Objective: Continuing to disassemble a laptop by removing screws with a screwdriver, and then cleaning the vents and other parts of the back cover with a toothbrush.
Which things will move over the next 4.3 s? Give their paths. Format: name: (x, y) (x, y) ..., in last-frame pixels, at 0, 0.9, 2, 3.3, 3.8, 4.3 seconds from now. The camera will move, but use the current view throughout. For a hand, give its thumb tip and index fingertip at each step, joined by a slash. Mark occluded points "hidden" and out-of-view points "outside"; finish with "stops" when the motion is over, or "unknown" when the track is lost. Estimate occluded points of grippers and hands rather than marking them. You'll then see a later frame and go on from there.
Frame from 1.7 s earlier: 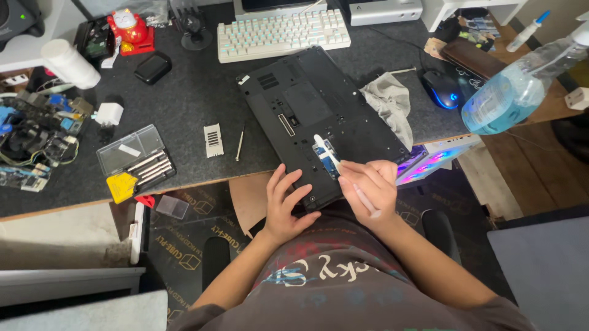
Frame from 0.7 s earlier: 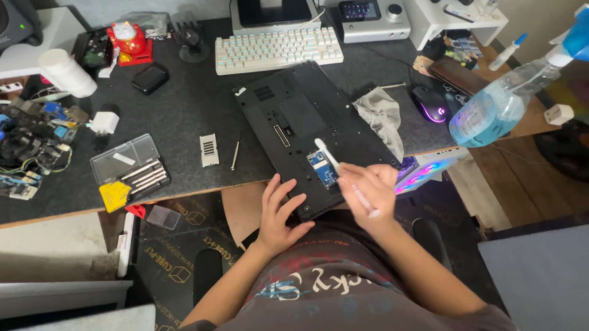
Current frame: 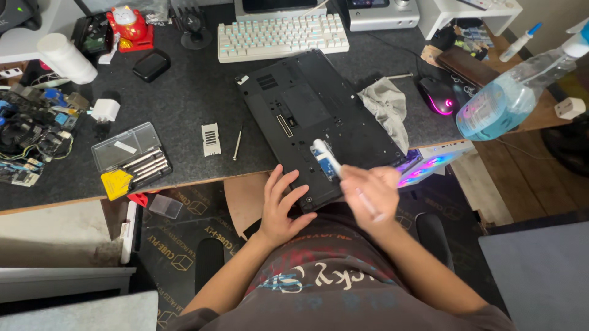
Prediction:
white and pink toothbrush: (348, 179) (349, 188) (367, 206) (352, 180) (342, 179) (345, 179)
right hand: (345, 181)/(343, 178) (345, 191)/(341, 187) (362, 202)/(358, 199) (349, 184)/(343, 176) (339, 181)/(333, 169) (331, 179)/(339, 170)

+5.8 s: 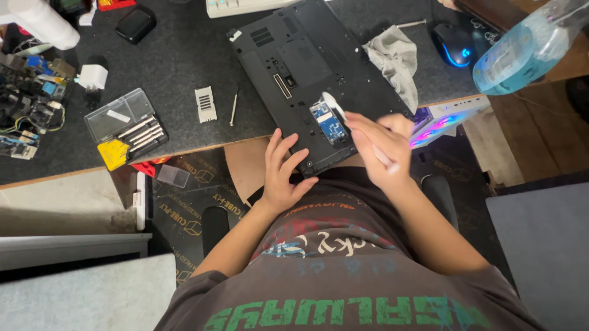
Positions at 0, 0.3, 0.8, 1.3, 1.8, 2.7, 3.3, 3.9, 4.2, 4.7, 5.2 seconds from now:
white and pink toothbrush: (359, 131) (355, 136) (331, 145) (351, 145) (353, 145) (349, 153) (353, 149) (377, 158) (377, 166) (353, 136) (356, 121)
right hand: (354, 132)/(343, 123) (348, 139)/(338, 131) (324, 143)/(322, 137) (350, 146)/(340, 139) (345, 145)/(337, 137) (346, 157)/(337, 149) (351, 152)/(340, 143) (370, 159)/(358, 150) (371, 167)/(362, 159) (349, 144)/(341, 132) (356, 120)/(350, 113)

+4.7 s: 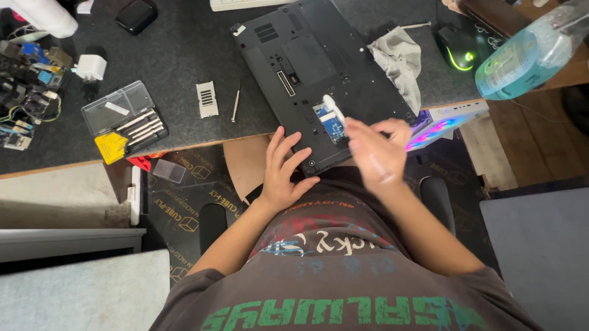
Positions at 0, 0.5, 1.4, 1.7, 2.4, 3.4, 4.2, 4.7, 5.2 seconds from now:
white and pink toothbrush: (355, 137) (359, 123) (354, 132) (358, 130) (355, 143) (358, 150) (353, 159) (370, 169) (365, 154)
right hand: (351, 145)/(344, 133) (358, 122)/(353, 114) (349, 134)/(341, 127) (347, 133)/(340, 126) (348, 144)/(340, 136) (350, 153)/(343, 143) (358, 166)/(348, 160) (367, 168)/(357, 158) (360, 155)/(351, 148)

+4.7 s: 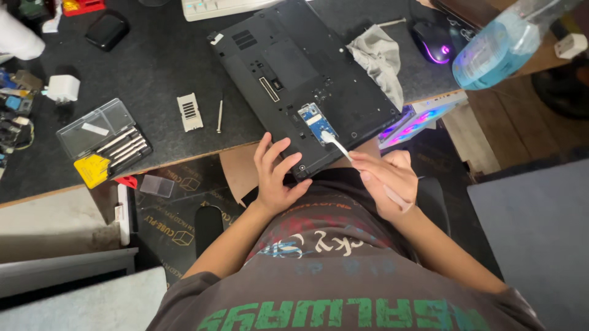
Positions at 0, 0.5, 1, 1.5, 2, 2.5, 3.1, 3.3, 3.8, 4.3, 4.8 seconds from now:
white and pink toothbrush: (364, 170) (358, 156) (327, 149) (335, 151) (373, 112) (362, 111) (360, 97) (346, 100) (341, 109) (355, 131) (338, 131)
left hand: (313, 181)/(300, 155) (314, 181)/(301, 155) (313, 181)/(300, 155) (313, 181)/(299, 155) (313, 173)/(302, 156) (298, 177)/(289, 162) (306, 183)/(291, 158) (302, 181)/(287, 157) stops
right hand: (362, 169)/(350, 160) (354, 157)/(343, 150) (325, 150)/(319, 139) (329, 149)/(330, 142) (429, 168)/(381, 115) (387, 135)/(386, 100) (380, 100)/(365, 87) (354, 101)/(349, 92) (343, 109)/(343, 102) (357, 122)/(356, 118) (345, 134)/(342, 133)

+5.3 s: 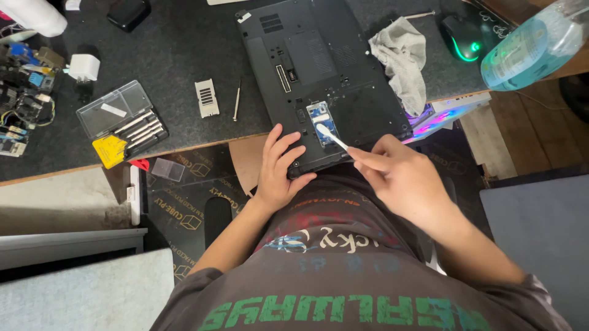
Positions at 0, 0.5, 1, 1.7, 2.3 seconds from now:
white and pink toothbrush: (353, 154) (340, 145) (353, 146) (345, 123) (358, 125)
right hand: (362, 160)/(349, 157) (348, 157)/(336, 153) (363, 158)/(353, 156) (349, 142)/(341, 134) (359, 143)/(353, 134)

